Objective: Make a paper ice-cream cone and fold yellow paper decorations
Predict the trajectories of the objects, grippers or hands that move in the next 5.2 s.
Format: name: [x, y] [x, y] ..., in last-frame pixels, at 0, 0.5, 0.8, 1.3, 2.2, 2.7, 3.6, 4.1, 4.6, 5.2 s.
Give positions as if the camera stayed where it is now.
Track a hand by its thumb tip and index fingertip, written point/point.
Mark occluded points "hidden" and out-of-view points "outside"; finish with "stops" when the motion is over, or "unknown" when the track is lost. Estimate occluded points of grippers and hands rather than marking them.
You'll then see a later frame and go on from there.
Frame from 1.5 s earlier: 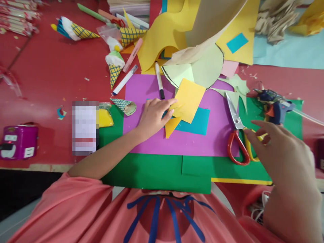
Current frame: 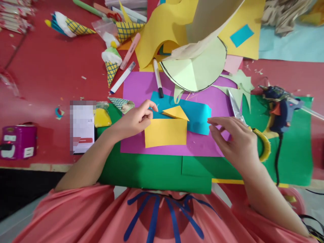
yellow paper rectangle: [166, 132] [161, 139] [159, 132] [169, 134] [171, 130] stops
left hand: [148, 120]/[156, 113] [152, 119]/[161, 121] [149, 111]/[161, 105] [153, 113]/[163, 109] [174, 135]/[168, 140] [168, 129]/[162, 136] [168, 129]/[160, 134] stops
right hand: [211, 129]/[206, 122] [195, 130]/[187, 125] [189, 129]/[184, 119] [188, 138]/[180, 131] [188, 141]/[185, 137] [183, 150]/[173, 142] [182, 148]/[178, 136] [182, 149]/[178, 136] [182, 149]/[178, 136] [183, 152]/[180, 136]

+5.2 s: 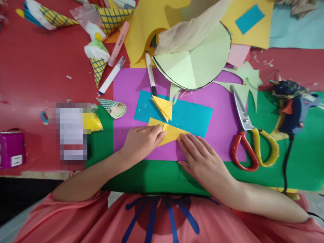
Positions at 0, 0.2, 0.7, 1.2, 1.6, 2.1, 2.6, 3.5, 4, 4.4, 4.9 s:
right hand: [181, 157]/[178, 140] [180, 158]/[177, 139] [180, 158]/[177, 139] [180, 159]/[177, 141] [180, 157]/[178, 139] [178, 158]/[178, 139] [173, 160]/[174, 141] [168, 162]/[160, 142] [169, 160]/[152, 145] [171, 160]/[173, 138] [194, 139]/[196, 133]

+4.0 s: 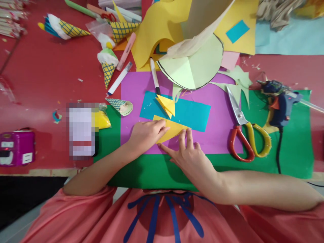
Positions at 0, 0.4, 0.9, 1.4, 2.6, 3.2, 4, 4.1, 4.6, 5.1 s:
yellow paper rectangle: [171, 130] [171, 130] [170, 129] [171, 130] [174, 122] [176, 128] [175, 137] [174, 136] stops
left hand: [166, 128]/[160, 130] [166, 127]/[160, 130] [164, 128]/[159, 130] [166, 127]/[163, 121] [171, 130]/[170, 118] [173, 137]/[173, 121] [168, 134]/[178, 124] [167, 133]/[176, 124] [167, 133]/[177, 126] [169, 136]/[178, 126]
right hand: [173, 154]/[157, 140] [175, 154]/[175, 133] [195, 133]/[196, 129] [186, 127]/[183, 128] [179, 127]/[176, 117] [182, 127]/[184, 121] [182, 129]/[181, 121] [181, 129]/[180, 122] [179, 127]/[178, 124] [177, 130]/[177, 128]

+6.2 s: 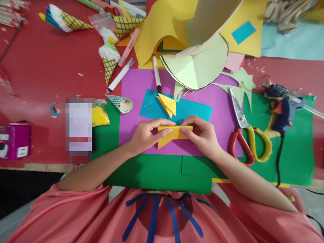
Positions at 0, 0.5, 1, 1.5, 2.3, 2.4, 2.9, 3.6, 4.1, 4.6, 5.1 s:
yellow paper rectangle: [174, 134] [174, 135] [174, 136] [175, 135] [175, 134] [174, 135] [173, 133] [173, 135] [174, 140] [175, 140] [167, 132]
left hand: [172, 130]/[174, 125] [172, 129]/[176, 126] [173, 129]/[175, 124] [173, 131]/[174, 128] [170, 126]/[168, 128] [171, 129]/[170, 130] [167, 126]/[167, 129] [170, 130]/[170, 132] [169, 132]/[169, 136] [172, 135]/[168, 140] [160, 119]/[156, 130]
right hand: [180, 128]/[181, 129] [178, 128]/[178, 130] [178, 128]/[176, 131] [178, 129]/[177, 132] [180, 127]/[179, 130] [178, 129]/[177, 132] [181, 126]/[181, 127] [176, 134]/[176, 135] [179, 134]/[180, 138] [179, 133]/[181, 136] [191, 119]/[192, 124]

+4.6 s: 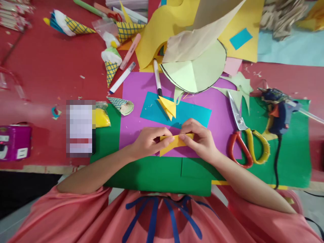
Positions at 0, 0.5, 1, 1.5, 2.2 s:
yellow paper rectangle: [175, 142] [168, 134] [173, 134] [175, 146] [175, 128]
left hand: [172, 138]/[168, 142] [160, 121]/[156, 132] [166, 124]/[162, 132] [172, 136]/[168, 141] [163, 122]/[160, 135]
right hand: [179, 135]/[181, 139] [191, 121]/[191, 126] [182, 136]/[178, 127] [178, 134]/[178, 133] [188, 122]/[191, 114]

